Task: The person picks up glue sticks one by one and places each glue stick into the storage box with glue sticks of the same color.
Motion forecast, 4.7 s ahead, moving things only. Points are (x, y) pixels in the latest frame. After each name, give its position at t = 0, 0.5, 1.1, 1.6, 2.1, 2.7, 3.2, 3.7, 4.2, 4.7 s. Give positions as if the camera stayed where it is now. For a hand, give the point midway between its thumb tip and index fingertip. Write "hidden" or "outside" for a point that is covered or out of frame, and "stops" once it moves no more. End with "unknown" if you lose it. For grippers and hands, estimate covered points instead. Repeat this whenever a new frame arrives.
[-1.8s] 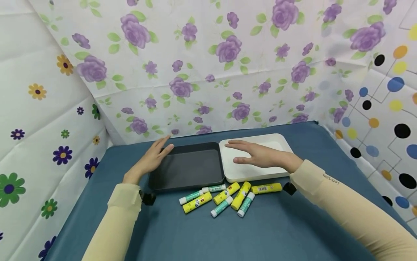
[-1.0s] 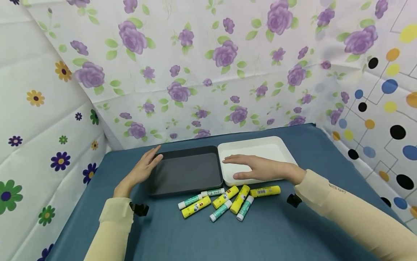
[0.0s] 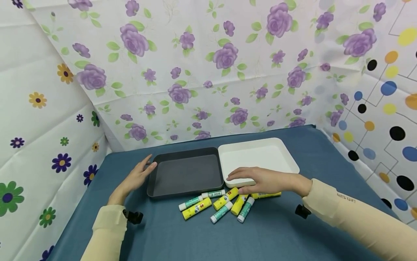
left hand: (154, 157) (152, 161) (152, 163) (152, 165) stops
right hand: (229, 184) (230, 191) (236, 200) (238, 204) (239, 208) (240, 210) (241, 212) stops

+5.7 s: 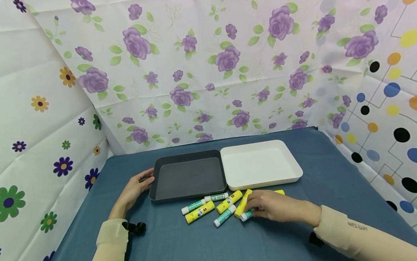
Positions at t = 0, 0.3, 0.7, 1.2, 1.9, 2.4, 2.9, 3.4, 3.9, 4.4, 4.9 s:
green and white glue stick: (251, 213) (250, 203) (249, 189) (244, 175) (226, 157) (215, 154) (209, 151) (203, 151) (198, 152) (197, 155) (195, 158)
right hand: (244, 213) (243, 204) (241, 189) (235, 174) (220, 157) (209, 153) (203, 151) (197, 149) (192, 150) (192, 153) (189, 157)

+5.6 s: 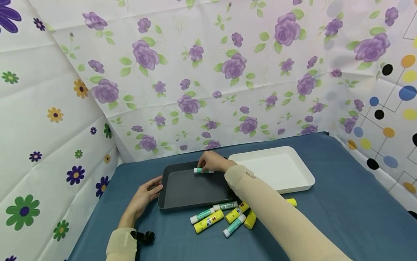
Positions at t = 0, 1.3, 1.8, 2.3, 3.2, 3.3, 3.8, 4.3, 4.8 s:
right hand: (197, 169) (198, 170) (199, 170) (201, 170) (206, 163) (208, 163) (217, 163) (230, 166) (247, 173)

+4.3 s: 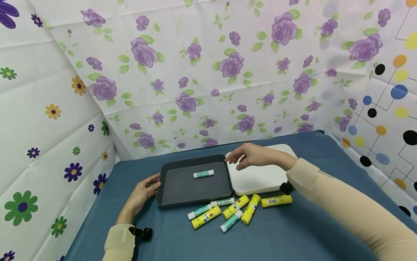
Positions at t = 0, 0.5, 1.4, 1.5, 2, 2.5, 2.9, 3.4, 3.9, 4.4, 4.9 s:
yellow glue stick: (276, 201) (276, 201) (276, 201) (276, 201) (276, 201) (281, 206) (281, 206) (281, 207) (278, 205) (279, 191) (275, 174)
right hand: (227, 164) (244, 170) (263, 187) (263, 188) (265, 196) (266, 199) (266, 200) (265, 201) (265, 198) (265, 184) (264, 168)

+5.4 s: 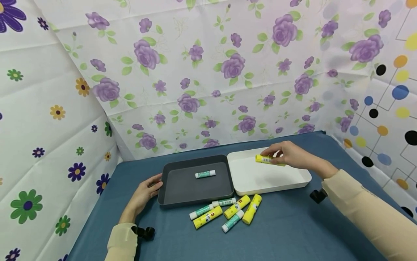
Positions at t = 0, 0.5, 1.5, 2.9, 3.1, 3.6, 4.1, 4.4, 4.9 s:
yellow glue stick: (270, 160) (265, 156) (260, 159) (256, 161) (256, 160) (255, 156) stops
right hand: (261, 158) (256, 153) (251, 157) (249, 158) (250, 158) (250, 155) (248, 157) (248, 160) (246, 172)

